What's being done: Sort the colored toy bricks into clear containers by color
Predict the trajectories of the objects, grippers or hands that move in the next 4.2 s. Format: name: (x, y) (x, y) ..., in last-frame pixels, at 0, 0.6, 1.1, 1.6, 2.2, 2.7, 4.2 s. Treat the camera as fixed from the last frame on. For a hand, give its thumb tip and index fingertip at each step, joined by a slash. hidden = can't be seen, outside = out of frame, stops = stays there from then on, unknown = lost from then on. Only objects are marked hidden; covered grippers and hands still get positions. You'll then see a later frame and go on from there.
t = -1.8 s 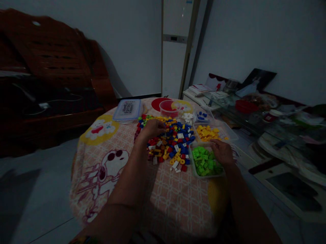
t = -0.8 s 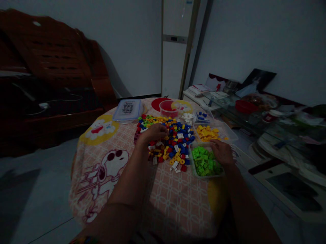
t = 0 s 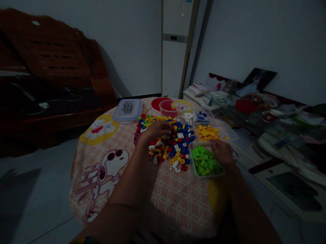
left hand: (170, 133)/(172, 129) (173, 138)/(173, 138) (185, 165)/(188, 163) (164, 139)/(166, 133) (168, 148)/(165, 132) (168, 126)/(170, 125) (167, 134)/(169, 133)

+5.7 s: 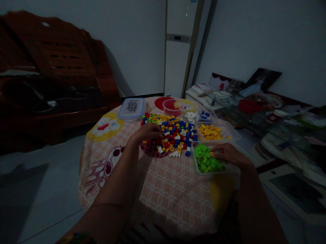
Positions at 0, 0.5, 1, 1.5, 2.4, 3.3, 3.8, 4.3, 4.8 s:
yellow toy brick: (211, 153) (212, 152) (217, 138) hidden hidden hidden hidden hidden hidden
white toy brick: hidden hidden hidden hidden hidden hidden (182, 126) (188, 108) hidden
left hand: (160, 135)/(162, 136) (161, 134)/(163, 134) (164, 133)/(167, 133) (168, 134)/(170, 134) (203, 134)/(208, 127) (180, 130)/(184, 125) (181, 126)/(182, 125) (189, 112)/(190, 106) (187, 134)/(187, 132)
right hand: (214, 155)/(211, 154) (213, 153)/(213, 156) (215, 139)/(216, 139) (218, 136)/(217, 135) (215, 137)/(212, 138) (214, 139)/(211, 141) stops

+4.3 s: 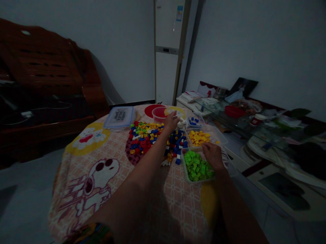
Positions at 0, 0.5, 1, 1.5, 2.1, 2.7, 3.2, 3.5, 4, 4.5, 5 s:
left hand: (179, 120)/(179, 113) (177, 141)/(177, 139) (173, 138)/(177, 136) (175, 138)/(177, 138) (171, 136)/(173, 136) (170, 127)/(170, 128) (185, 138)/(186, 140) (142, 124)/(142, 121) (133, 131)/(132, 129) stops
right hand: (203, 145)/(200, 147) (203, 145)/(200, 147) (203, 146)/(200, 148) (203, 146)/(200, 148) (203, 146)/(200, 147) (202, 146)/(200, 148) (212, 142)/(209, 142) (210, 140)/(206, 142) (184, 128)/(182, 126) (175, 126)/(171, 126) (170, 124)/(167, 123)

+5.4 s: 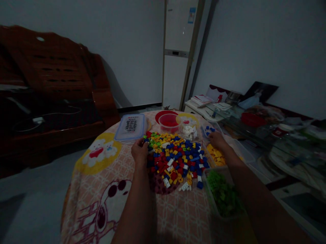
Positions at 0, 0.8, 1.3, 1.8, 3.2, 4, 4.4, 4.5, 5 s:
blue toy brick: hidden (196, 143) (196, 144) (206, 131) hidden hidden hidden hidden hidden
blue toy brick: hidden hidden hidden hidden (192, 144) (208, 130) hidden hidden hidden
right hand: (211, 139)/(207, 139) (199, 146)/(197, 145) (199, 149)/(195, 146) (207, 135)/(205, 131) (193, 147)/(190, 145) (208, 135)/(205, 131) (196, 142)/(194, 142) (195, 147)/(192, 147) (197, 147)/(191, 143)

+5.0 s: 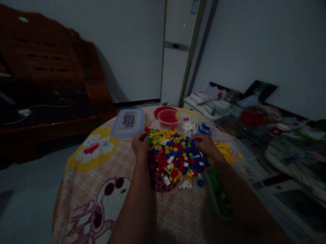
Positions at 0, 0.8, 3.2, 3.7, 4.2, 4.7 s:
blue toy brick: (193, 140) (203, 131) hidden hidden hidden hidden
right hand: (197, 144)/(191, 141) (205, 132)/(203, 130) (221, 146)/(217, 145) (197, 145)/(193, 144) (192, 150)/(189, 148) (196, 143)/(191, 139)

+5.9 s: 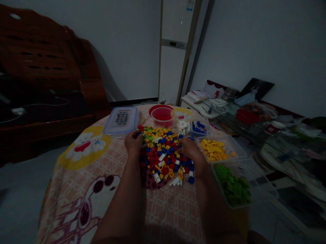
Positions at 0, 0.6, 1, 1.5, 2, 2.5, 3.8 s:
blue toy brick: (180, 143) (195, 129) (196, 127) hidden hidden hidden hidden
blue toy brick: hidden hidden hidden (186, 141) (186, 140) (196, 131) hidden
right hand: (178, 151)/(178, 147) (192, 132)/(193, 129) (195, 133)/(195, 128) (187, 140)/(186, 139) (185, 142)/(185, 142) (196, 132)/(200, 128) (191, 145)/(188, 144)

